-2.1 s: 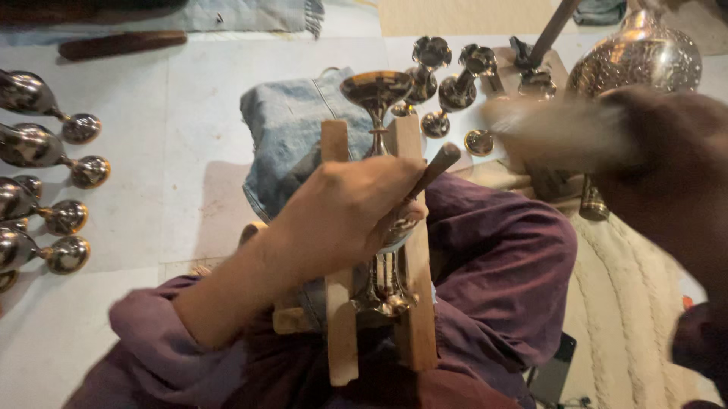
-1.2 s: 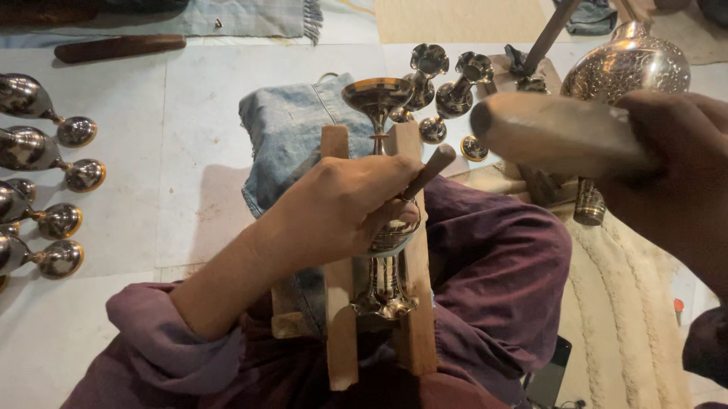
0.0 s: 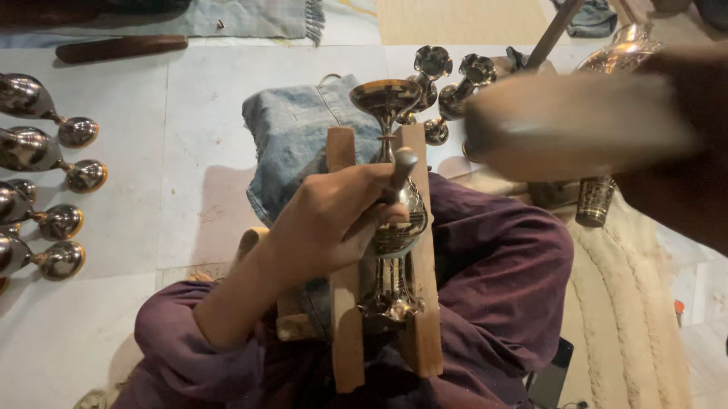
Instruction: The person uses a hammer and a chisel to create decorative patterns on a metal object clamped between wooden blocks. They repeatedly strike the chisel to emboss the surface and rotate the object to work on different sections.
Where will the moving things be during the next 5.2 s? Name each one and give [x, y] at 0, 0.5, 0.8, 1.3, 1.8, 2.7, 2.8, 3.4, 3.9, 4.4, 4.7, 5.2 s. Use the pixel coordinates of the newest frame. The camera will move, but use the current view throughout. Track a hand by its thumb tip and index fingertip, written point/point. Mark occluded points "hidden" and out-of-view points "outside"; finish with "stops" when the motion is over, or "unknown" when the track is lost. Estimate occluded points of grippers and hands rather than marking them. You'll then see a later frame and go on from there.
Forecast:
metal chisel: [397, 182] [388, 199] [376, 218] [381, 178] [359, 213] [356, 195] [350, 194] [326, 214] [261, 171] [350, 66] [410, 68] [459, 175]
wooden mallet stick: [591, 125] [512, 129] [505, 128] [540, 71] [461, 92] [434, 100] [412, 90] [283, 91] [387, 118] [482, 291] [463, 289] [498, 213]
left hand: [401, 215]/[397, 180] [404, 221]/[393, 195] [379, 229]/[378, 210] [387, 211]/[380, 183] [373, 232]/[368, 220] [370, 213]/[371, 187] [367, 213]/[346, 181] [356, 219]/[342, 214] [309, 182]/[298, 170] [363, 92]/[359, 84] [382, 83]/[394, 66] [421, 195]/[440, 175]
right hand: [575, 147]/[595, 119] [578, 127]/[576, 80] [573, 142]/[553, 79] [569, 132]/[560, 81] [538, 129]/[518, 54] [537, 95]/[504, 61] [527, 98]/[491, 68] [428, 115]/[396, 62] [478, 159]/[464, 80] [460, 344]/[438, 287] [450, 329]/[431, 287] [476, 262]/[486, 231]

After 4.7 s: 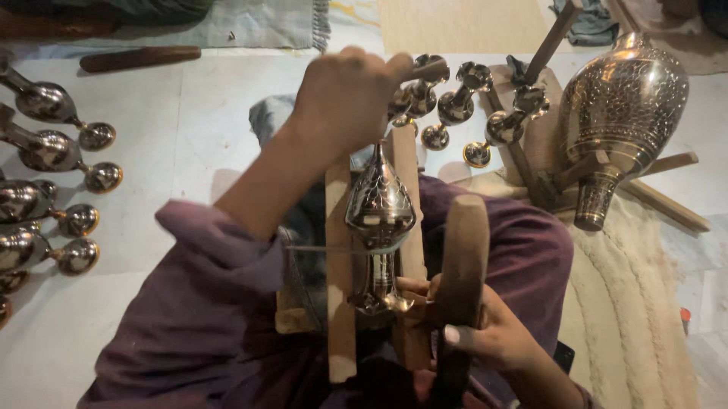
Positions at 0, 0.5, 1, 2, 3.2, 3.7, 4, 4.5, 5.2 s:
metal chisel: [407, 75] [453, 177] [461, 183] [425, 168] [420, 182] [422, 178] [403, 193] [401, 174] [395, 178]
wooden mallet stick: [460, 290] [497, 216] [527, 181] [613, 174] [608, 153] [593, 109] [521, 158] [605, 104] [528, 116]
left hand: [380, 90]/[392, 73] [416, 196]/[436, 177] [417, 197]/[442, 177] [413, 203]/[407, 178] [407, 209]/[407, 184] [410, 210]/[407, 183] [407, 218]/[403, 192] [403, 204]/[397, 173] [403, 209]/[399, 177]
right hand: [446, 329]/[429, 288] [474, 264]/[485, 234] [514, 206]/[539, 186] [529, 190]/[561, 189] [538, 182]/[583, 158] [531, 171]/[563, 127] [527, 169]/[565, 122] [556, 157]/[599, 122] [554, 155]/[575, 101]

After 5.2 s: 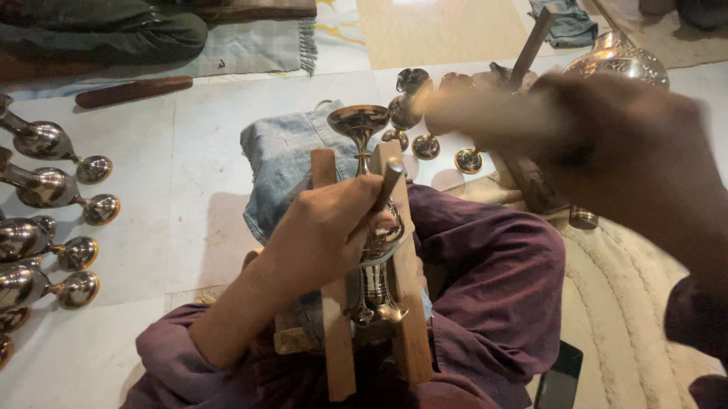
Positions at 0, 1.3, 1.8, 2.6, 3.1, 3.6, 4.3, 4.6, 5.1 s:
metal chisel: [384, 191] [371, 207] [358, 201] [348, 203] [346, 214] [349, 199] [326, 236] [332, 196] [329, 200]
wooden mallet stick: [512, 120] [532, 77] [470, 134] [412, 121] [398, 151] [398, 130] [325, 190] [356, 112] [329, 107]
left hand: [395, 221]/[388, 189] [382, 228]/[367, 205] [370, 221]/[358, 205] [361, 220]/[343, 214] [352, 227]/[351, 216] [356, 211]/[347, 202] [345, 229]/[344, 227] [351, 209]/[339, 194] [345, 208]/[338, 209]
right hand: [541, 156]/[557, 103] [530, 145]/[536, 89] [527, 142]/[512, 84] [482, 118]/[471, 61] [483, 138]/[457, 89] [481, 116]/[466, 79] [420, 145]/[391, 113] [445, 112]/[438, 67] [409, 92]/[387, 55]

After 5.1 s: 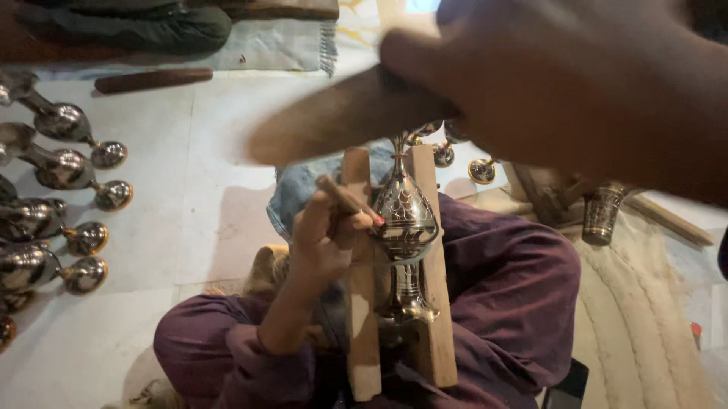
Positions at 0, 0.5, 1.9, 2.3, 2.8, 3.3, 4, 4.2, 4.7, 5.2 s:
metal chisel: [348, 200] [330, 233] [434, 226] [409, 232] [421, 233] [404, 231] [397, 227] [399, 233] [399, 237] [386, 225]
wooden mallet stick: [364, 108] [335, 179] [542, 155] [519, 150] [504, 157] [499, 172] [476, 119] [467, 158] [507, 90] [454, 153]
left hand: [362, 209]/[357, 209] [358, 233]/[350, 225] [407, 254]/[419, 226] [403, 258]/[405, 231] [410, 259]/[413, 231] [409, 256]/[403, 228] [403, 254]/[395, 225] [407, 261]/[398, 232] [403, 257]/[401, 238] [398, 248]/[393, 230]
right hand: [445, 98]/[427, 61] [409, 143]/[380, 116] [514, 213]/[523, 176] [511, 203]/[517, 171] [525, 199]/[529, 150] [525, 199]/[531, 143] [510, 177]/[495, 132] [516, 181]/[501, 138] [532, 165]/[519, 106] [512, 157]/[483, 126]

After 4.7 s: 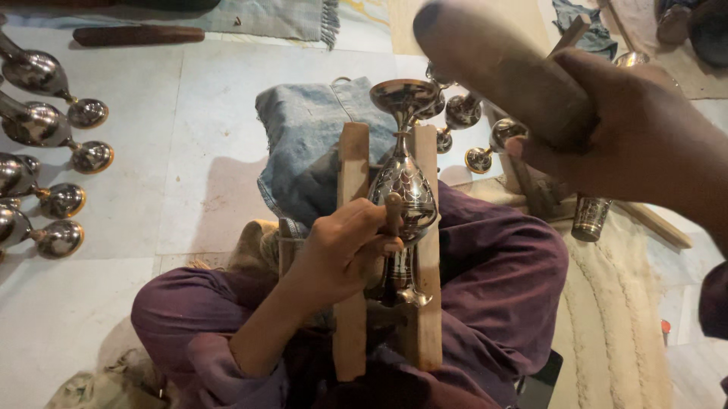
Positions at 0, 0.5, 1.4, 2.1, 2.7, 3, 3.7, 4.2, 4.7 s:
metal chisel: [392, 220] [380, 208] [371, 228] [402, 220] [398, 226] [408, 232] [378, 222] [393, 231] [435, 237]
wooden mallet stick: [514, 77] [454, 139] [466, 110] [481, 154] [514, 162] [528, 161] [446, 136] [469, 156] [536, 213]
left hand: [396, 241]/[395, 222] [391, 232]/[387, 213] [396, 259]/[378, 237] [408, 261]/[400, 229] [404, 264]/[398, 233] [402, 268]/[401, 236] [396, 251]/[386, 233] [402, 256]/[390, 238] [418, 268]/[420, 249]
right hand: [532, 156]/[525, 95] [513, 147]/[486, 113] [503, 164]/[504, 103] [517, 191]/[513, 158] [522, 205]/[525, 158] [527, 198]/[525, 152] [506, 151]/[488, 118] [534, 171]/[518, 137] [523, 235]/[532, 191]

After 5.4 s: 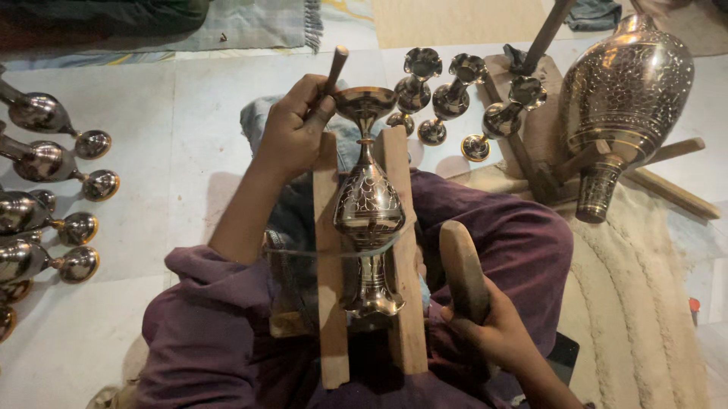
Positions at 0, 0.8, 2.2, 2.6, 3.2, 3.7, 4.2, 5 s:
metal chisel: [329, 82] [402, 80] [397, 217] [384, 221] [398, 222] [378, 216] [373, 220] [367, 218]
wooden mallet stick: [465, 278] [459, 277] [489, 173] [514, 150] [513, 153] [457, 140] [480, 67] [432, 125]
left hand: [338, 98]/[339, 88] [373, 97]/[375, 85] [389, 250]/[388, 222] [384, 249]/[382, 216] [395, 249]/[394, 216] [391, 243]/[375, 208] [391, 243]/[379, 224] [386, 243]/[374, 224]
right hand: [445, 315]/[452, 283] [445, 323]/[448, 276] [522, 201]/[515, 145] [524, 192]/[512, 118] [520, 177]/[515, 105] [513, 149]/[462, 95] [522, 133]/[483, 81] [499, 117]/[433, 88]

